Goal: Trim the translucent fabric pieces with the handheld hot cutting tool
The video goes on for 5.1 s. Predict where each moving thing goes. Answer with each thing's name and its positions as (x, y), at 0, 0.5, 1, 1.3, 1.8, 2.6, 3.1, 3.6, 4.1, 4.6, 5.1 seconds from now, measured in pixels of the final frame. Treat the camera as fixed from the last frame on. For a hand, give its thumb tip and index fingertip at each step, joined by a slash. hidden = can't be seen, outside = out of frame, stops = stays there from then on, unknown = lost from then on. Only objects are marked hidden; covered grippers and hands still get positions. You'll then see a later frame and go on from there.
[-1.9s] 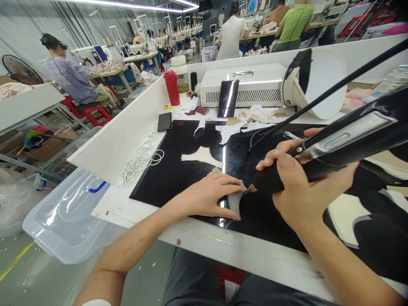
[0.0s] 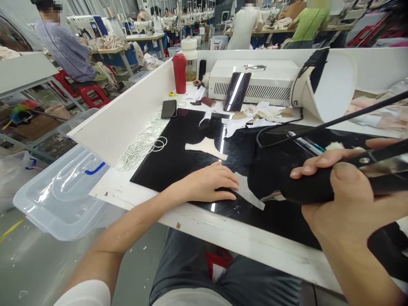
black handheld hot cutting tool: (363, 173) (378, 167) (355, 172) (355, 168) (352, 175) (337, 180) (400, 182) (407, 175) outside outside outside
translucent fabric piece: (245, 190) (250, 194) (247, 191) (243, 194) (243, 195) (240, 195) (253, 199) (252, 198) (254, 198) stops
left hand: (236, 199)/(240, 195) (238, 206)/(244, 207) (238, 206)/(244, 207) (238, 203)/(248, 201) (233, 213)/(246, 204) (231, 214)/(245, 206) (244, 220)/(257, 208) (244, 219)/(257, 210) (244, 218)/(256, 211) (243, 219)/(255, 210) (249, 205)/(258, 202)
right hand: (321, 163)/(375, 147) (329, 159)/(381, 141) (297, 168)/(344, 148) (297, 167)/(342, 147) (303, 172)/(342, 150) (282, 179)/(316, 161) (344, 171)/(407, 153) (332, 168)/(384, 154) (358, 170)/outside (356, 167)/outside (363, 165)/outside

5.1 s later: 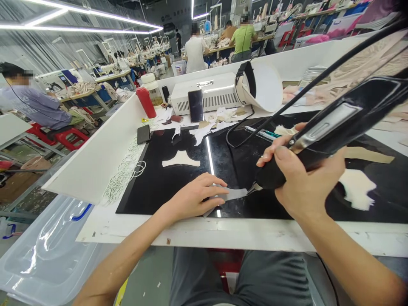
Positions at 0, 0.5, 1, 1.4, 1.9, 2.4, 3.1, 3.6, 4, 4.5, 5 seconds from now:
black handheld hot cutting tool: (328, 130) (324, 130) (324, 138) (325, 138) (329, 138) (337, 126) (318, 114) stops
translucent fabric piece: (229, 195) (238, 195) (238, 197) (235, 196) (232, 196) (237, 200) (244, 197) (242, 197) (237, 198) stops
left hand: (224, 202)/(232, 196) (234, 203)/(242, 196) (233, 206)/(243, 197) (232, 206)/(243, 198) (231, 209)/(241, 201) (235, 202)/(235, 199) (243, 201)/(233, 204) (236, 199)/(237, 201) (234, 199)/(236, 201) (233, 200)/(235, 201) (237, 201)/(237, 202)
right hand: (268, 148)/(298, 131) (264, 148)/(291, 135) (263, 154)/(288, 144) (262, 157)/(290, 142) (266, 156)/(292, 142) (265, 155)/(297, 135) (270, 202)/(264, 198) (253, 209)/(244, 211) (243, 203)/(234, 204) stops

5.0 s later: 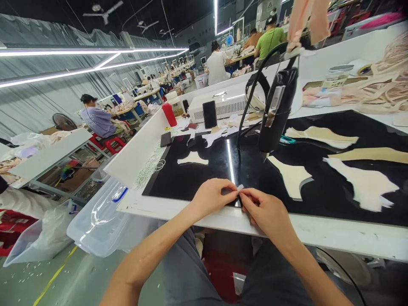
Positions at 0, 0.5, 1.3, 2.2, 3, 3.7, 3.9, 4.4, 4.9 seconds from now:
black handheld hot cutting tool: (278, 110) (278, 110) (278, 110) (278, 110) (278, 110) (287, 146) (290, 149) (304, 147) (280, 131)
translucent fabric piece: (239, 189) (242, 192) (242, 193) (246, 194) (249, 195) (249, 195) (248, 195) (244, 196) (234, 199)
left hand: (237, 194)/(238, 195) (237, 194)/(238, 197) (237, 194)/(239, 196) (240, 196)/(244, 199) (237, 197)/(250, 197) (240, 197)/(252, 196) (240, 197)/(252, 197) (239, 195)/(249, 190) (230, 198)/(228, 197)
right hand: (243, 195)/(237, 198) (243, 197)/(241, 201) (246, 198)/(244, 202) (257, 201)/(251, 194) (278, 173)/(296, 151) (255, 148)/(274, 131) (249, 153)/(272, 135) (251, 151)/(267, 135) (250, 178)/(243, 170)

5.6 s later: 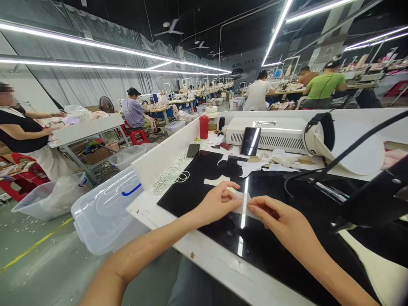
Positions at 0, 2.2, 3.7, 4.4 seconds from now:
translucent fabric piece: hidden (379, 276) (390, 280) outside
left hand: (242, 204)/(240, 190) outside/(353, 300) outside/(373, 303) outside/(376, 304)
right hand: (251, 206)/(250, 210) outside/(384, 297) outside/(405, 305) unknown

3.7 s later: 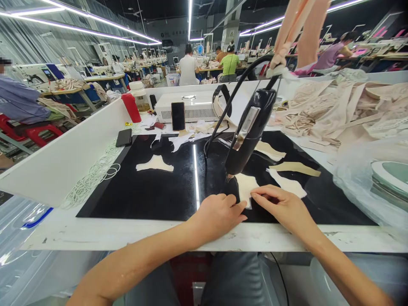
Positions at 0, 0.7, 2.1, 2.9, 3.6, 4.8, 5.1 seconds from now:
translucent fabric piece: (247, 189) (289, 148) (188, 213) (188, 204) (192, 195) stops
translucent fabric piece: hidden hidden hidden hidden (285, 186) (289, 189) (296, 188)
left hand: (246, 220)/(243, 204) (246, 219)/(245, 204) (181, 203)/(179, 206) (187, 200)/(187, 202) (181, 200)/(186, 196) stops
right hand: (253, 194)/(253, 198) (317, 147)/(315, 150) (203, 216)/(206, 218) (200, 204)/(198, 205) (292, 196)/(287, 195) (298, 199)/(296, 203) (312, 189)/(309, 193)

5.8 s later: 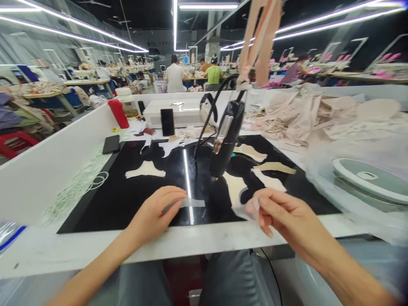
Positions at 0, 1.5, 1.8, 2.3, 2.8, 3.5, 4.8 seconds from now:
translucent fabric piece: (245, 210) (190, 213) (189, 214) (171, 238) (183, 228) (183, 208) (183, 201)
left hand: (179, 203)/(187, 199) (174, 213)/(169, 221) (172, 212)/(166, 223) (172, 232)/(165, 231) (172, 238)/(174, 235) (180, 202)/(177, 206) (181, 200)/(175, 204)
right hand: (256, 197)/(253, 209) (207, 208)/(210, 221) (207, 209)/(216, 225) (216, 208)/(208, 218) (187, 219)/(191, 227) (188, 208)/(195, 205) (190, 201)/(189, 199)

